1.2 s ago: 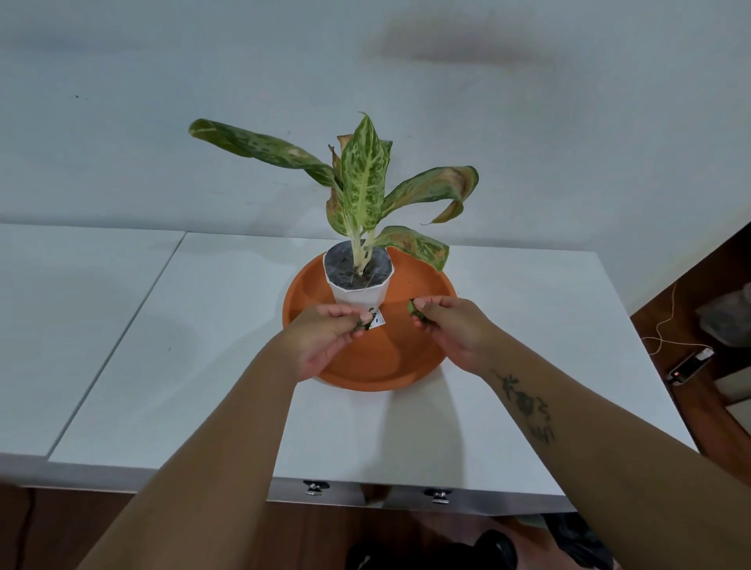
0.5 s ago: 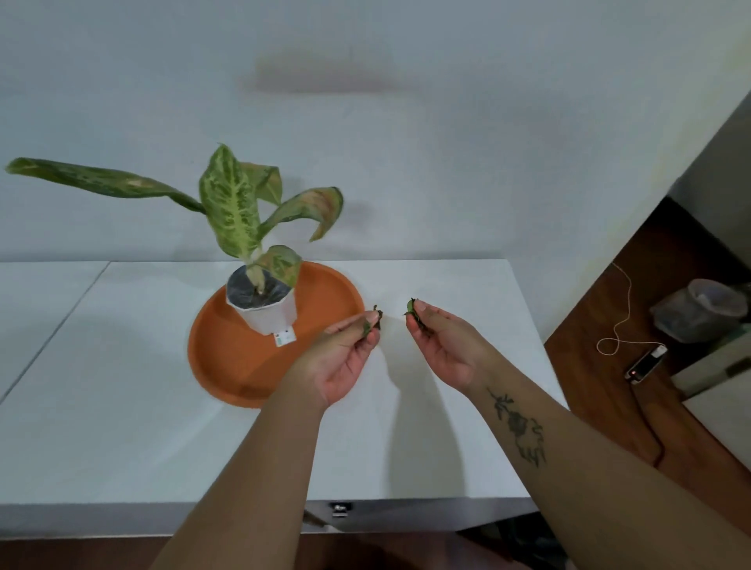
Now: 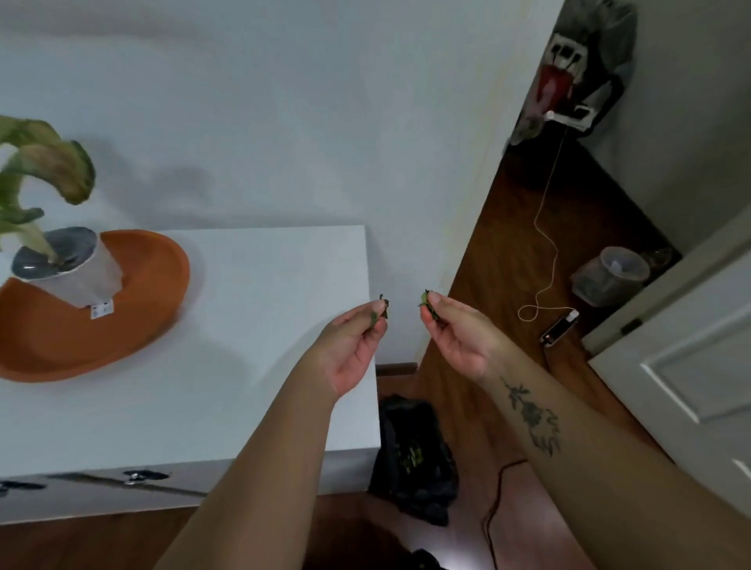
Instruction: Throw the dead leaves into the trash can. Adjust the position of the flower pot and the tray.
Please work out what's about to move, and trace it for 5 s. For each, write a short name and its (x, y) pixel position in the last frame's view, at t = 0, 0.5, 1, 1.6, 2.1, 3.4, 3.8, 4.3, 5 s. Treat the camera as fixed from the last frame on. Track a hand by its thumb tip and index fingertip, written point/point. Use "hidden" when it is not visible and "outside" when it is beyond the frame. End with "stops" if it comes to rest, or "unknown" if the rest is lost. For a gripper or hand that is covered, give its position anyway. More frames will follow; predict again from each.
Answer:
small green leaf scraps: (380, 310) (448, 366) (421, 426) hidden hidden hidden hidden hidden hidden
small green leaf scraps: (428, 303) (479, 362) (445, 421) hidden hidden hidden hidden hidden hidden
leafy plant in white pot: (68, 268) (68, 268) (68, 268) (68, 268) (68, 268) (68, 268) (68, 268) (68, 268) (142, 242)
round orange tray: (84, 306) (84, 306) (84, 306) (84, 306) (84, 306) (84, 306) (117, 305) (153, 298) (168, 286)
left hand: (383, 306)/(387, 303) (450, 360)/(452, 358) (423, 423)/(424, 420) (412, 440)/(413, 439) (421, 429)/(427, 428) (126, 317)/(120, 328) (45, 339)/(9, 313) (96, 329)/(66, 282) (153, 261)/(142, 222)
right hand: (429, 296)/(423, 294) (479, 355)/(478, 353) (447, 419)/(446, 419) (429, 446)/(429, 448) (450, 444)/(446, 441) (193, 290)/(194, 287) (137, 323)/(156, 305) (185, 313)/(202, 297) (212, 300)/(232, 282)

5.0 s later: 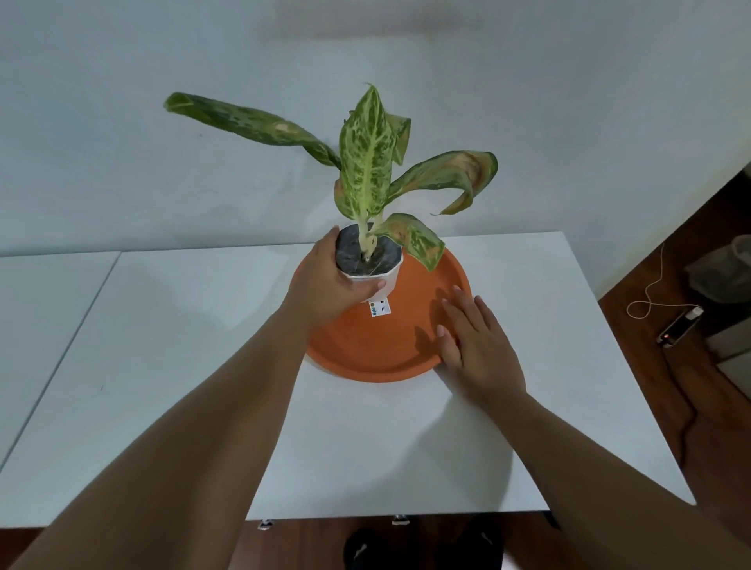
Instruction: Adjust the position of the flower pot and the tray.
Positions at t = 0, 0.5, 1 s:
left hand: (387, 285)/(352, 239) (380, 285)/(345, 234) (351, 349)/(301, 289)
right hand: (443, 325)/(442, 301) (443, 317)/(446, 293) (429, 322)/(447, 286)

